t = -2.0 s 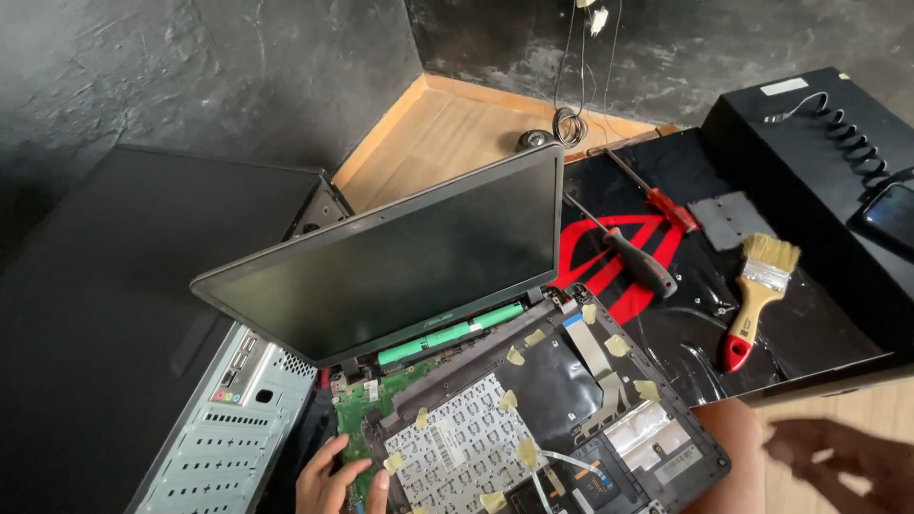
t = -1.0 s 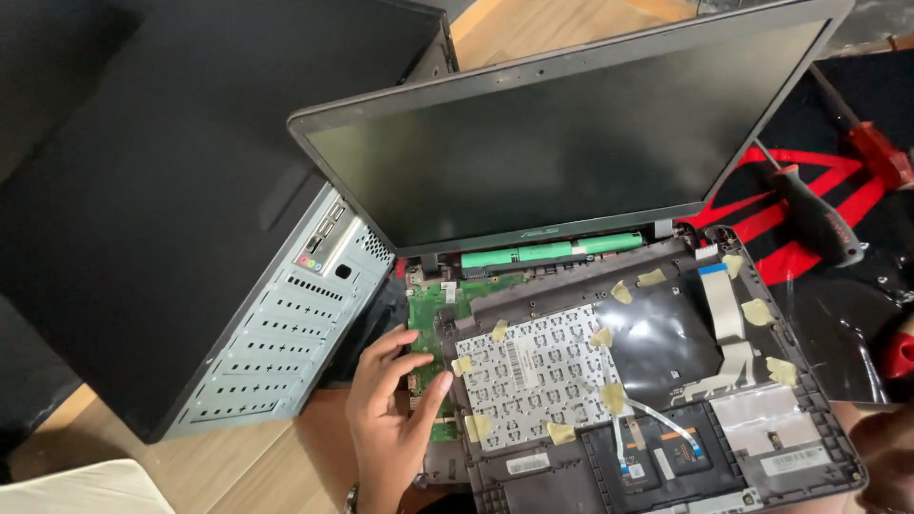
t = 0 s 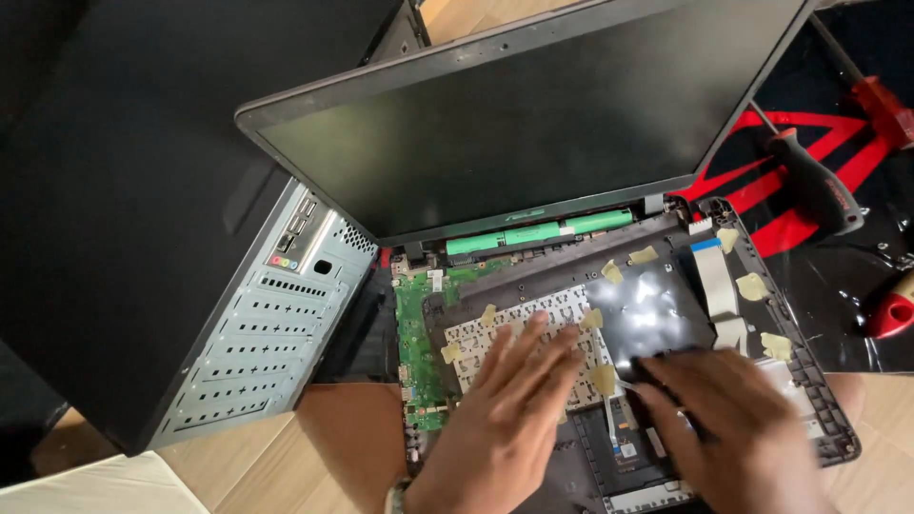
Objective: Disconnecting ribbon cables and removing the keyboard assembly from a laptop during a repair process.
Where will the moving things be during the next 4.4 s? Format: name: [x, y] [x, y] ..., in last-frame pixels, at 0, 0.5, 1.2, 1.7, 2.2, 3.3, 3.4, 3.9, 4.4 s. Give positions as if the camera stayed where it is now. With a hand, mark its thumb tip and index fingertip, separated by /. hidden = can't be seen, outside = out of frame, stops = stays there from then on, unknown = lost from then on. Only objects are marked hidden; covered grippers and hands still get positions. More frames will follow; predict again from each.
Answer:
larger masking tape piece: [604, 378] [599, 385] [606, 406] [698, 385] [720, 408] [635, 454] [639, 451] [638, 437] [638, 444]
left hand: [564, 410]/[574, 355] [559, 411]/[588, 365] [592, 403]/[600, 378] [569, 397]/[576, 378] [597, 434]/[577, 352] [581, 436]/[565, 348] stops
right hand: [647, 475]/[651, 437] [608, 388]/[607, 377] [610, 408]/[609, 397] [713, 403]/[725, 393] [744, 423]/[745, 410] [644, 461]/[642, 454] [647, 461]/[640, 448] [650, 466]/[640, 453] [639, 489]/[644, 451]

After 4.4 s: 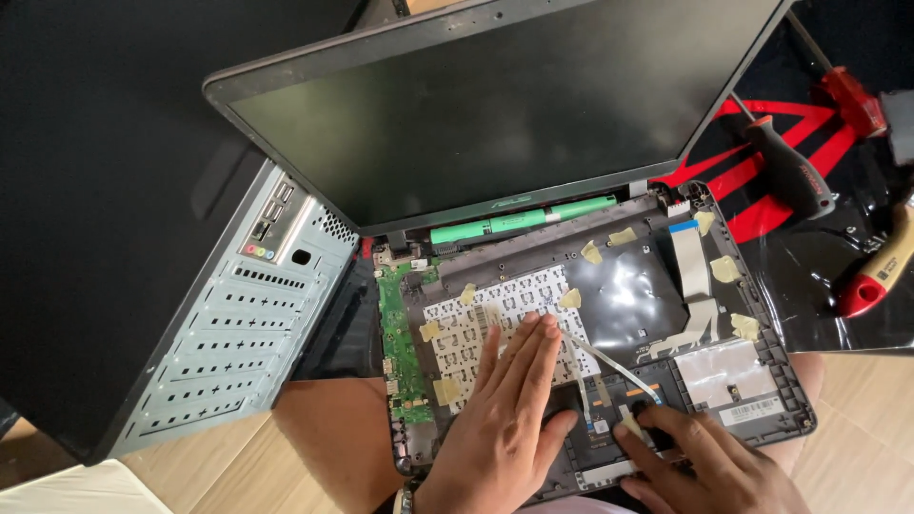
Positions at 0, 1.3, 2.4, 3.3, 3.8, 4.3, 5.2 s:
small masking tape piece: [570, 298] [561, 302] [553, 307] [593, 362] [590, 401] [587, 436] [589, 433]
left hand: [574, 422]/[558, 331] [575, 423]/[556, 351] [558, 429]/[544, 355] [542, 431]/[537, 359] [540, 435]/[536, 372] [554, 431]/[542, 367] [563, 436]/[547, 353]
right hand: [631, 472]/[635, 434] [582, 307]/[574, 301] [574, 294]/[577, 298] [613, 362]/[612, 367] [612, 453]/[613, 455] [608, 451]/[608, 449] [620, 461]/[594, 445]

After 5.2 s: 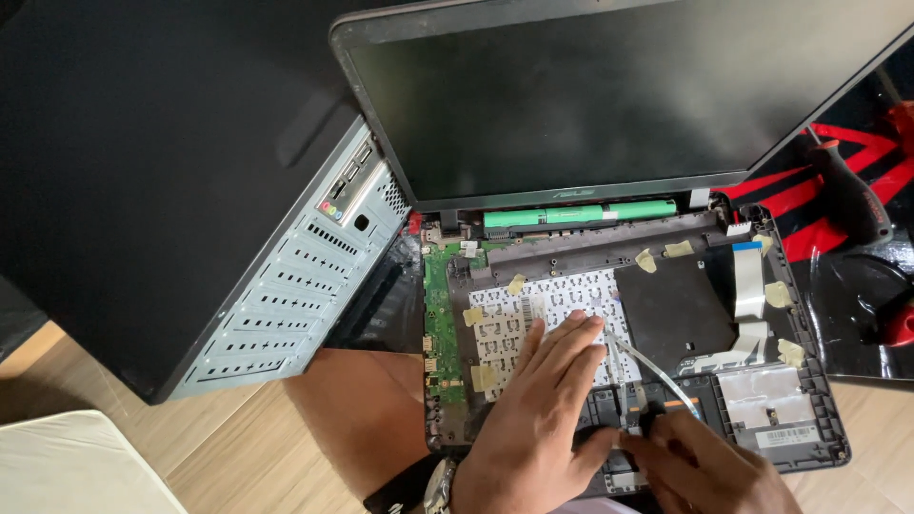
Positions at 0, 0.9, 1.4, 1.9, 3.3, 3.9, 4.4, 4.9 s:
small masking tape piece: hidden hidden hidden [574, 396] [533, 387] [539, 474] [530, 454] [530, 454]
left hand: [613, 437]/[607, 352] [590, 403]/[608, 354] [595, 408]/[602, 359] [566, 395]/[590, 363] [502, 388]/[524, 352] [502, 388]/[519, 363] stops
right hand: [651, 471]/[627, 452] [639, 470]/[629, 447] [638, 474]/[628, 450] [646, 482]/[636, 465] [590, 417]/[548, 397] [564, 469]/[562, 465] [548, 457]/[542, 446] [545, 458]/[534, 433]

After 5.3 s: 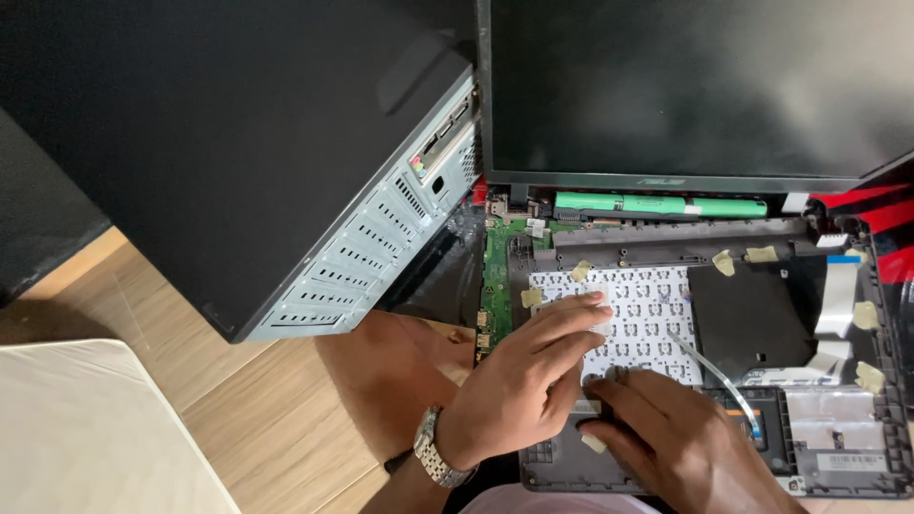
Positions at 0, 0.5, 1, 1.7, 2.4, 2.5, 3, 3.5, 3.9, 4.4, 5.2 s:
small masking tape piece: [531, 297] [531, 297] [531, 297] [531, 297] [531, 297] [531, 297] [535, 293] [537, 291] [533, 275] [588, 382] [633, 445]
left hand: [576, 366]/[605, 349] [574, 364]/[599, 347] [570, 363]/[597, 346] [506, 363]/[525, 349] [520, 366]/[525, 352] [516, 362]/[522, 345] [531, 312]/[532, 291] [528, 295]/[529, 291] [531, 279]/[524, 283] [583, 380]/[583, 381] [613, 429]/[614, 418]
right hand: [596, 438]/[599, 409] [602, 450]/[590, 408] [602, 425]/[598, 408] [595, 421]/[592, 401] [592, 413]/[591, 394] [592, 410]/[591, 394] [596, 409]/[592, 392] [594, 407]/[593, 388] [595, 405]/[591, 386] [622, 422]/[618, 412] [655, 444]/[659, 442]

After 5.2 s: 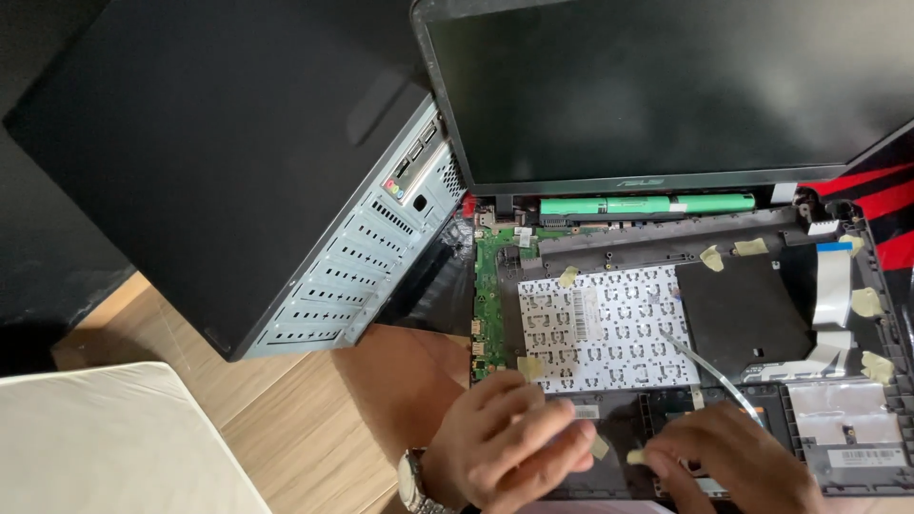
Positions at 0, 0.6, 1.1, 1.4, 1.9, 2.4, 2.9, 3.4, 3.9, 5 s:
small masking tape piece: [637, 457] [623, 444] stops
left hand: [599, 445]/[597, 434] [589, 411]/[573, 370] [588, 410]/[576, 368] [585, 405]/[574, 363] [587, 406]/[576, 363] [586, 406]/[572, 365] [587, 405]/[573, 366] [587, 406]/[564, 362] [573, 406]/[560, 364] [574, 410]/[556, 368]
right hand: [657, 456]/[661, 453] [636, 452]/[645, 430] [622, 458]/[647, 421] [627, 451]/[643, 422] [624, 437]/[646, 414] [633, 441]/[640, 419] [636, 450]/[640, 419] [677, 382]/[681, 363] [616, 266]/[583, 260] [587, 269]/[593, 266]

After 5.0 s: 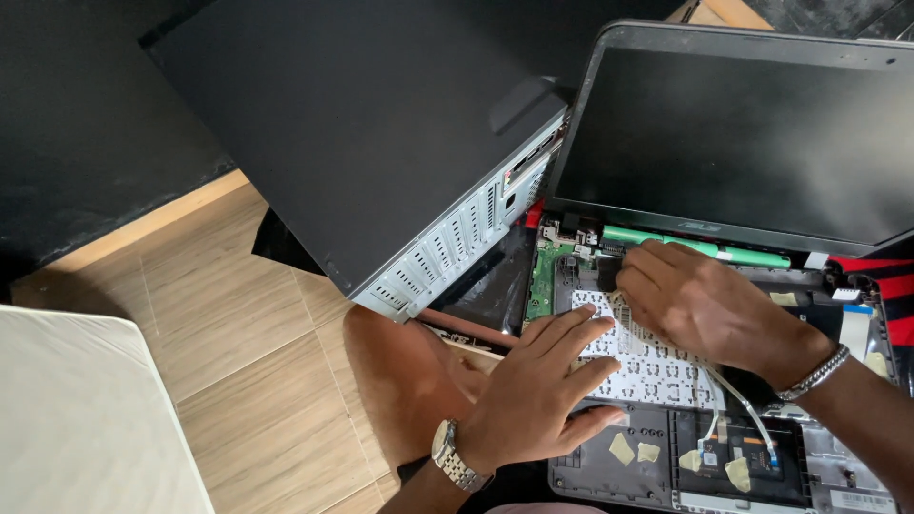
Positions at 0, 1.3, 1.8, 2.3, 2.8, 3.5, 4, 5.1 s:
laptop top case with keyboard: [725, 388] [725, 388] [725, 388] [725, 388] [725, 388] [720, 400] [746, 399] [765, 380]
narrow masking tape piece: [615, 297] [595, 453] [588, 447] [586, 448] [587, 445] [600, 467] stops
left hand: [624, 410]/[612, 370] [607, 390]/[607, 368] [609, 384]/[606, 363] [609, 384]/[608, 360] [611, 381]/[607, 357] [602, 380]/[601, 365] [618, 357]/[613, 293] [616, 352]/[609, 300]
right hand: [634, 293]/[642, 291] [618, 473]/[610, 453] [584, 501]/[584, 454] [591, 490]/[602, 458] [596, 488]/[594, 455] [607, 482]/[623, 496] outside [764, 309]/[756, 302]

